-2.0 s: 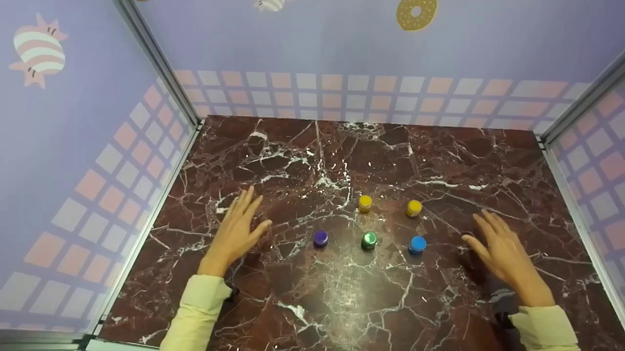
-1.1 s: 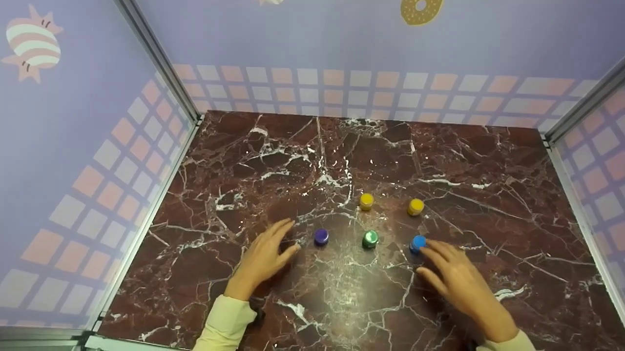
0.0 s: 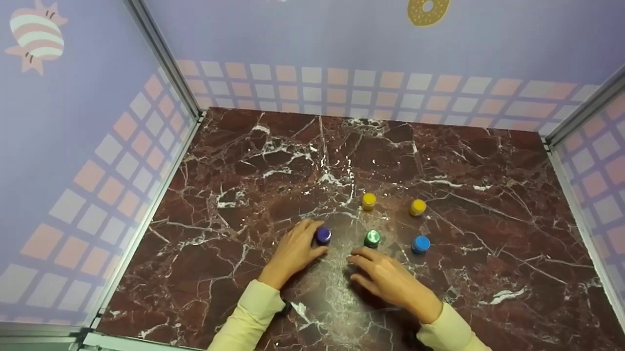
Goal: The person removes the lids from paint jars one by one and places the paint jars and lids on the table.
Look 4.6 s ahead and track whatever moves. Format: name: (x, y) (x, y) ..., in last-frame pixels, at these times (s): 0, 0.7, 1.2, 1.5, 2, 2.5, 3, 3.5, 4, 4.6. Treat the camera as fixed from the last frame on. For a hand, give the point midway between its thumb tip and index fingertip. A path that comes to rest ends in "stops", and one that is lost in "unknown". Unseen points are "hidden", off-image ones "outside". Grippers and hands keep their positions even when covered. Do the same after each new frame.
purple paint jar: (322, 237) (324, 237) (330, 250) (333, 259) (346, 271) (352, 279) stops
purple jar lid: (323, 234) (325, 234) (331, 247) (334, 256) (347, 270) (355, 278) stops
left hand: (321, 231) (325, 232) (330, 243) (335, 253) (346, 264) (355, 275) stops
right hand: (346, 264) (337, 251) (338, 252) (337, 255) (341, 264) (346, 275) (349, 275) (348, 276) (352, 279) (359, 259)

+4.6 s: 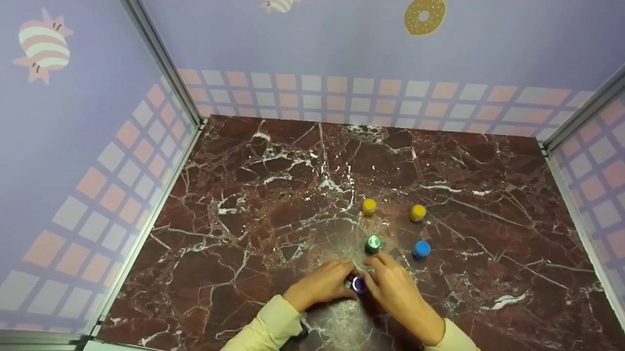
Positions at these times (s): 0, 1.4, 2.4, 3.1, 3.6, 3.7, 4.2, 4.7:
right hand: (360, 265) (349, 281) (351, 285) (352, 275) (351, 279) (350, 279) (349, 281) (352, 285)

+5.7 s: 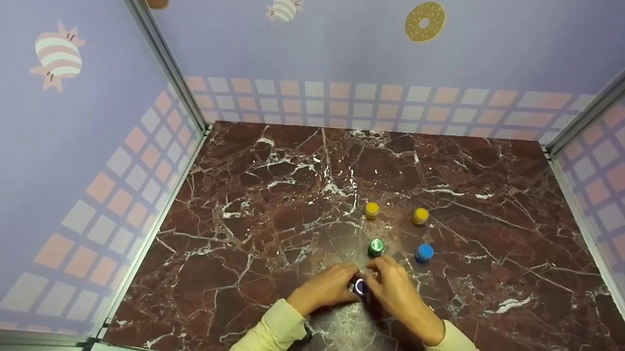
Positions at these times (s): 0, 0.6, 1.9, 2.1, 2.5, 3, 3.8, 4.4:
right hand: (361, 267) (352, 282) (355, 282) (360, 267) (355, 276) (354, 278) (353, 280) (355, 284)

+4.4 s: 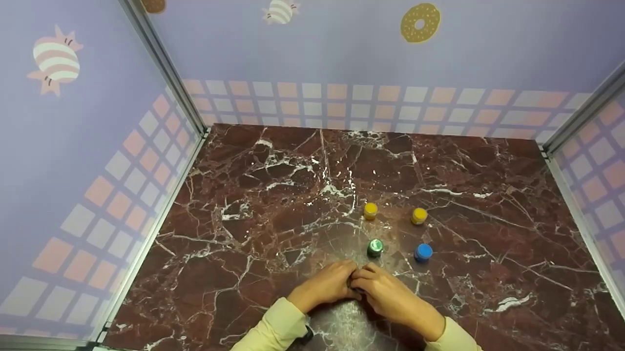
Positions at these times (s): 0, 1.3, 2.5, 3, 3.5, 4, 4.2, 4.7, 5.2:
purple paint jar: hidden (355, 281) (353, 284) (355, 285) (346, 280) (329, 268) (320, 260) (314, 243) (311, 226)
left hand: (355, 284) (354, 283) (353, 282) (353, 281) (342, 276) (327, 265) (319, 257) (313, 238) (309, 221)
right hand: (354, 285) (353, 274) (354, 280) (358, 270) (358, 269) (358, 271) stops

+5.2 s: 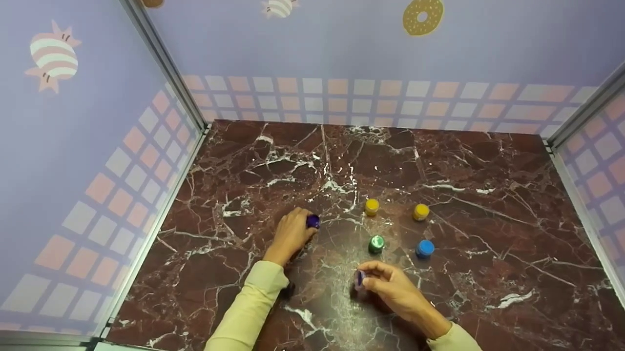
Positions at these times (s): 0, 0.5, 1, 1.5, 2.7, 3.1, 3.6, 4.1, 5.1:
purple paint jar: (312, 222) (308, 208) (306, 202) stops
purple jar lid: (359, 279) (360, 279) (358, 278) (354, 274) (335, 228) (331, 211) (325, 202) stops
left hand: (310, 218) (307, 205) (305, 199) stops
right hand: (359, 272) (358, 271) (356, 271) (352, 266) (332, 221) (327, 206) (320, 196) stops

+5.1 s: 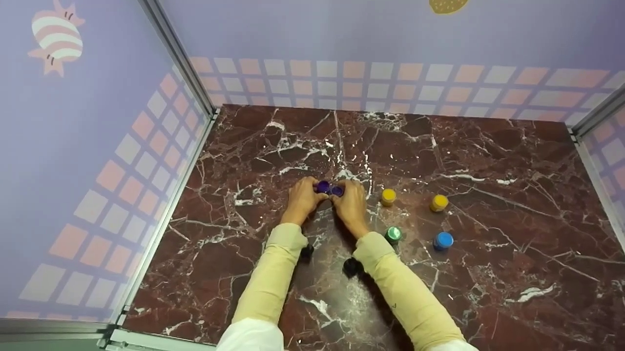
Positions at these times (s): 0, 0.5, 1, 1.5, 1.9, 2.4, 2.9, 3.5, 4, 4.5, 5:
right hand: (332, 186) (332, 186) (334, 185) (335, 185) (339, 185) (337, 195) (357, 205) (384, 215) (383, 222) (384, 229) (383, 233)

